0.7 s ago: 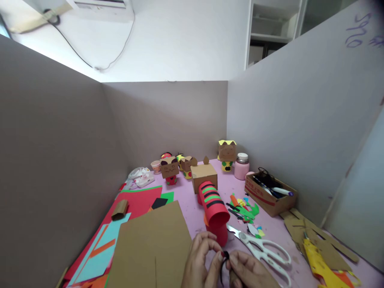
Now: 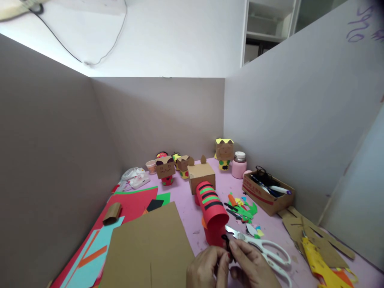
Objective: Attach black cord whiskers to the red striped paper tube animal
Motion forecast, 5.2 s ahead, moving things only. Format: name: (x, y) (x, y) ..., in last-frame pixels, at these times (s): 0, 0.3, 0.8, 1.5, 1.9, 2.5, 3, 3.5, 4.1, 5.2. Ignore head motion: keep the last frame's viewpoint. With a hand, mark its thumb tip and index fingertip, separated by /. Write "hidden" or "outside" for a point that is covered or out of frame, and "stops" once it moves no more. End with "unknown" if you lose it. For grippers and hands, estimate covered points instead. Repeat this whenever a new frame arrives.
black fringed tassel: (228, 246) (230, 231) (226, 221) hidden hidden hidden (222, 217) (223, 218) (226, 223) (227, 222)
right hand: (229, 243)/(223, 248) (232, 232)/(230, 242) (225, 222)/(223, 228) (222, 222)/(220, 226) (221, 220)/(219, 223) (221, 220)/(219, 222) (221, 218)/(219, 218) (221, 218)/(218, 218) stops

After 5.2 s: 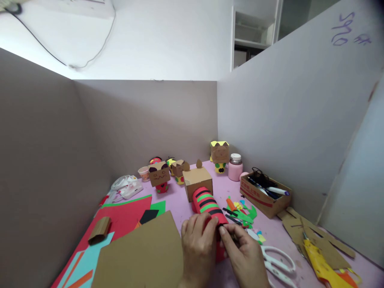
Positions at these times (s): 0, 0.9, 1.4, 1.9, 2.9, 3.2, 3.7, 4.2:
left hand: (214, 226)/(217, 221) (213, 227)/(218, 222) (215, 227)/(219, 222) (214, 227)/(218, 221) (217, 232)/(218, 231) (210, 243)/(211, 229) (213, 223)/(219, 214) (216, 226)/(220, 219)
right hand: (221, 228)/(216, 229) (219, 229)/(214, 228) (219, 228)/(215, 233) (215, 238)/(214, 238) (240, 238)/(231, 233) (234, 231)/(225, 223) (228, 224)/(219, 221) (229, 224)/(219, 223)

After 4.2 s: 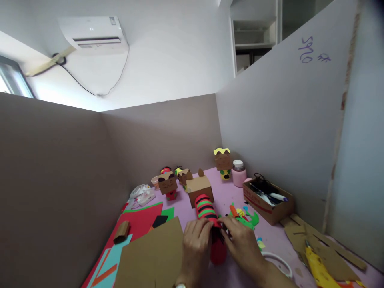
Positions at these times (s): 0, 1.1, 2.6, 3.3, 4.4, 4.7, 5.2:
black fringed tassel: (221, 231) (220, 232) (215, 235) (217, 239) (214, 235) stops
left hand: (210, 229)/(214, 224) (209, 232)/(214, 222) (207, 238)/(211, 234) (197, 245)/(197, 238) (204, 231)/(203, 226) (201, 237)/(205, 223) (202, 242)/(209, 224)
right hand: (224, 228)/(216, 227) (225, 229)/(216, 228) (212, 238)/(212, 236) (226, 228)/(223, 232) (214, 242)/(210, 231) (215, 239)/(215, 244) (215, 238)/(217, 241)

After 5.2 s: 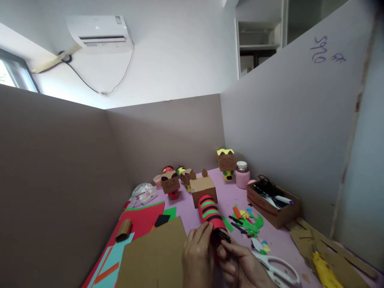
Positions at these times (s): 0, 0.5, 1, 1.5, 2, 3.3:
left hand: (207, 242)/(213, 225) (206, 243)/(213, 225) (205, 246)/(208, 228) (170, 252)/(175, 259) (223, 248)/(215, 244) (226, 233)/(212, 234)
right hand: (221, 239)/(222, 243) (224, 239)/(223, 240) (229, 249)/(225, 244) (248, 248)/(244, 249) (244, 248)/(239, 250) (228, 237)/(228, 242)

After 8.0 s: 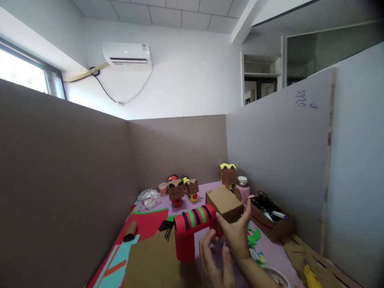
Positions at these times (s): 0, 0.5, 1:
black fringed tassel: (167, 229) (159, 230) (149, 215)
red striped tube animal with cardboard head: (201, 218) (195, 216) (187, 209)
left hand: (220, 237)/(212, 224) (231, 232)/(215, 185) (216, 230)/(222, 181)
right hand: (220, 210)/(249, 200) (216, 216)/(248, 209) (223, 247)/(248, 205)

